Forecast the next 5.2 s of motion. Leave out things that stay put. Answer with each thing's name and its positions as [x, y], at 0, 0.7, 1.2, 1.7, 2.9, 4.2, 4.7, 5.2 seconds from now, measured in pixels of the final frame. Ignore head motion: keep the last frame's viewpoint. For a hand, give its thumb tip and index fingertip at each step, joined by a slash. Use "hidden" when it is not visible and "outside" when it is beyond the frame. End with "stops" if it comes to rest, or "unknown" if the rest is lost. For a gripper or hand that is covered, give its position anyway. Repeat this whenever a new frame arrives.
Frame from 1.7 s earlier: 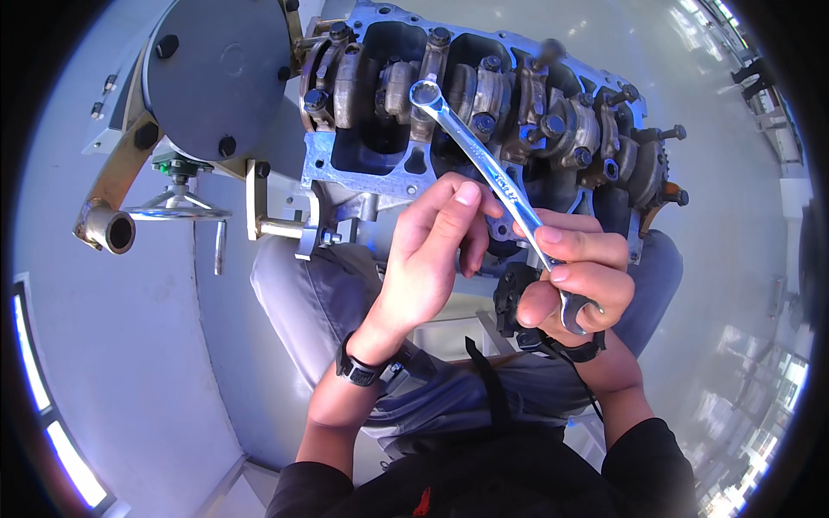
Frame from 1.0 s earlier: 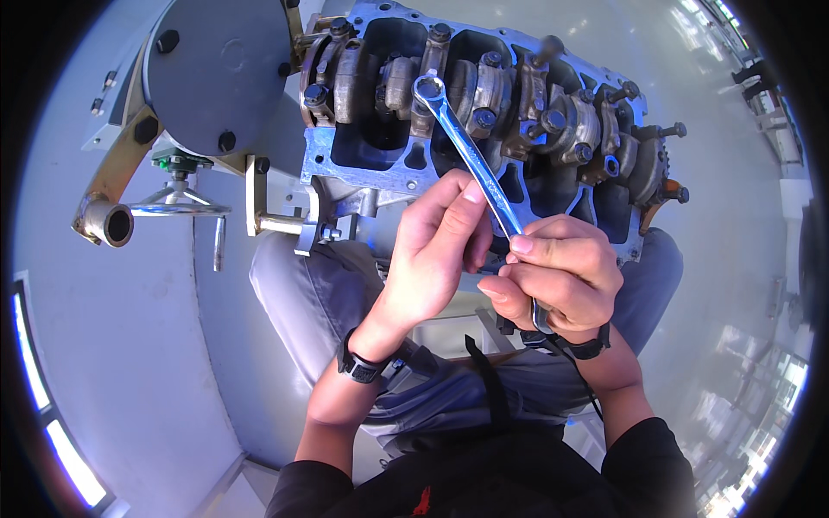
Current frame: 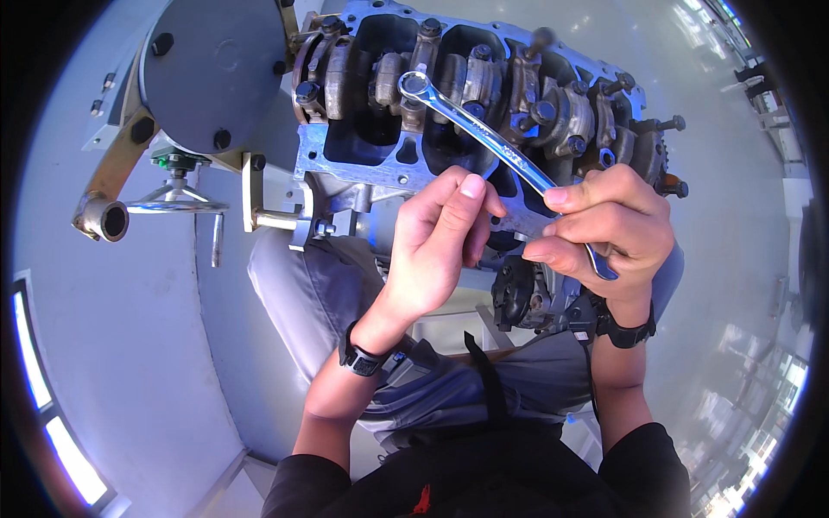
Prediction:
chrome combination wrench: [509, 158] [555, 61] [649, 194] hidden [445, 200] [452, 201] [462, 224] [443, 224]
dark bearing cap bolt: [414, 84] [466, 43] hidden hidden [416, 93] stops
left hand: [472, 179]/[498, 212] [426, 160]/[462, 191] [331, 168]/[328, 155] [389, 179]/[374, 143] [460, 198]/[485, 218] [468, 209]/[494, 227] [469, 215]/[498, 232] [436, 188]/[481, 225]
right hand: [533, 249]/[567, 228] [660, 103]/[662, 81] [631, 205]/[628, 179] [629, 235]/[619, 214] [461, 346]/[455, 333] [458, 337]/[473, 318] [468, 343]/[477, 337] [453, 341]/[460, 330]

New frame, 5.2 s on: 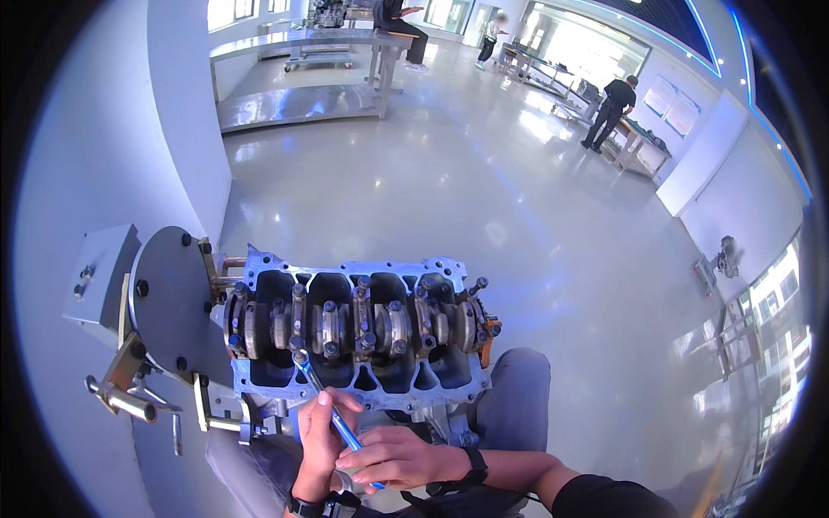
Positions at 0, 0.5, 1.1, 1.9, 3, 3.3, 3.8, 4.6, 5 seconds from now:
chrome combination wrench: [333, 414] [341, 399] [317, 405] [396, 286] [336, 405] [329, 402] [364, 356] [361, 318] [362, 326]
left hand: [322, 394]/[360, 410] [330, 382]/[365, 398] [304, 383]/[336, 401] [326, 390]/[340, 397] [331, 393]/[363, 398] [320, 396]/[357, 398] [325, 391]/[355, 402] stops
right hand: [366, 485]/[362, 474] [364, 480]/[353, 468] [354, 476]/[342, 462] [453, 309]/[458, 290] [369, 485]/[363, 459] [373, 483]/[358, 457] [445, 383]/[430, 353] [433, 296]/[417, 278] [442, 308]/[425, 289]

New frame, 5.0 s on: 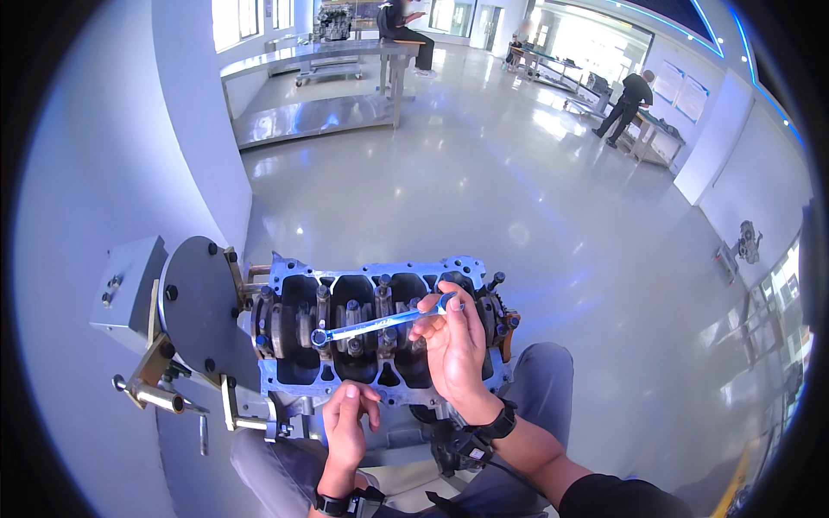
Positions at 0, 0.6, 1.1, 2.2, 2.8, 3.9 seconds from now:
chrome combination wrench: [383, 322] [406, 335] [351, 400] [357, 383] [349, 395] [340, 388]
left hand: [348, 389]/[374, 401] [366, 389]/[387, 393] [349, 407]/[380, 397] [354, 393]/[384, 412] [346, 397]/[375, 406] [350, 399]/[374, 414]
right hand: [459, 303]/[442, 285] [498, 307]/[484, 301] [385, 470]/[398, 457] [410, 435]/[398, 416] [374, 449]/[377, 441] [375, 490]/[365, 466]

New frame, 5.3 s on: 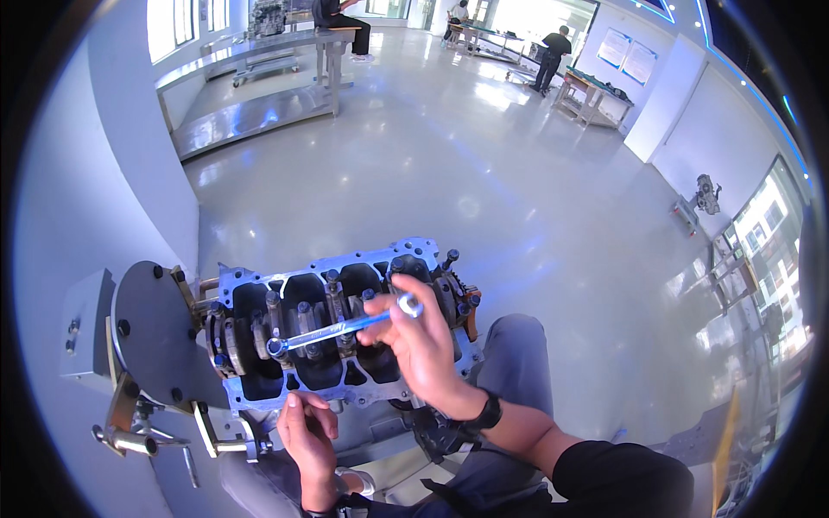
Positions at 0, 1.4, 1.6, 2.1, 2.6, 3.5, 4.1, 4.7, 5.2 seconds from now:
chrome combination wrench: [342, 328] [185, 387] [279, 399] [355, 323] [318, 260] [301, 403] [347, 284] [223, 305] [309, 399]
dark bearing cap bolt: [276, 347] hidden [289, 339] [296, 325] [319, 296] [281, 339] [313, 315] [306, 316] [285, 334]
left hand: [285, 398]/[323, 408] [336, 403]/[310, 374] [359, 404]/[332, 377] [319, 386]/[291, 355] [323, 383]/[291, 340] [370, 403]/[354, 384] [318, 385]/[284, 343] [334, 391]/[299, 348] [386, 407]/[376, 386]
right hand: [402, 312]/[396, 283] [202, 392]/[202, 379] [302, 445]/[285, 441] [410, 315]/[413, 282] [311, 213]/[313, 182] [312, 424]/[297, 415] [375, 248]/[376, 217] [207, 308]/[200, 279] [335, 423]/[310, 418]

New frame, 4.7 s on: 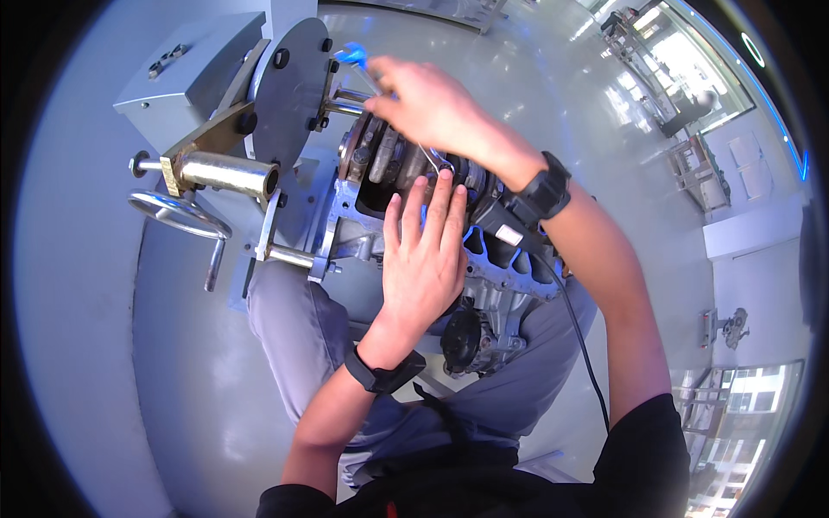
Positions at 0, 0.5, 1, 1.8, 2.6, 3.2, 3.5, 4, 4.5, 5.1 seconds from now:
chrome combination wrench: [395, 110] [458, 237] [511, 176] [343, 183] [501, 142] [452, 230] [527, 188] [569, 164] [508, 211] [512, 203]
dark bearing cap bolt: [446, 171] [453, 169] [446, 170] hidden [449, 172] [455, 169] [463, 161] [453, 166] stops
left hand: [452, 247]/[460, 189] [483, 289]/[489, 265] [467, 250]/[485, 223] [467, 278]/[474, 248] [476, 264]/[489, 252] [485, 304]/[476, 300] [498, 299]/[506, 284] [481, 278]/[488, 267] [465, 250]/[475, 231] [447, 227]/[464, 181]
right hand: [377, 102]/[383, 75] [461, 274]/[454, 255] [586, 178]/[582, 167] [345, 207]/[369, 181] [535, 123]/[530, 111] [427, 255]/[437, 234] [565, 193]/[565, 166] [596, 150]/[574, 138] [559, 226]/[544, 216] [557, 220]/[552, 212]

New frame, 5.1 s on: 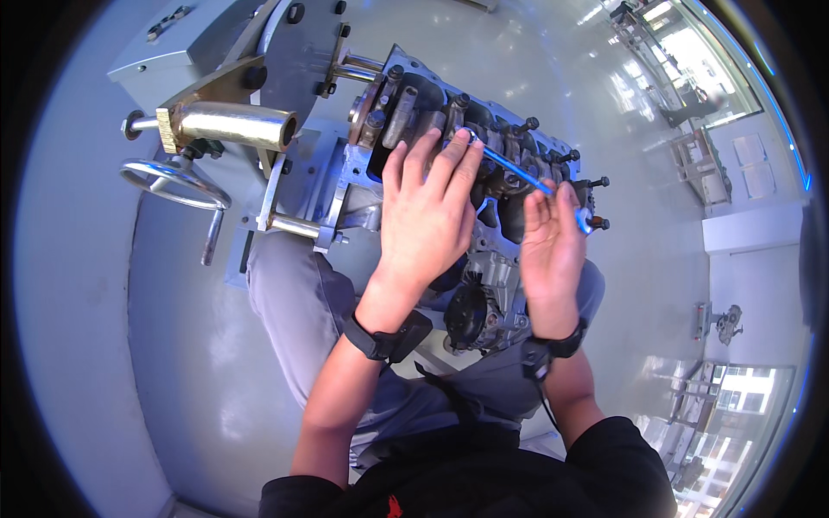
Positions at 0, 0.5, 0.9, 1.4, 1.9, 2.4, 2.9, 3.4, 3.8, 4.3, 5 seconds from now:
chrome combination wrench: [525, 176] [493, 103] [415, 96] [453, 199] [530, 172] [511, 115] [447, 78] [371, 164] [487, 202] [530, 141] [435, 84]
left hand: [459, 197]/[479, 149] [482, 218]/[504, 188] [499, 254]/[516, 242] [518, 291]/[525, 283] [509, 299]/[508, 290] [511, 300]/[514, 291] [505, 299]/[509, 289] [503, 298]/[515, 285] [501, 321]/[503, 318] [492, 301]/[485, 291] [482, 302]/[474, 286]
right hand: [570, 196]/[565, 188] [523, 69]/[522, 67] [382, 65]/[378, 40] [419, 251]/[456, 222] [575, 193]/[579, 169] [546, 104]/[543, 94] [439, 45]/[455, 18] [355, 184]/[368, 170] [467, 250]/[487, 231] [571, 147]/[565, 132] [403, 40]/[406, 34]

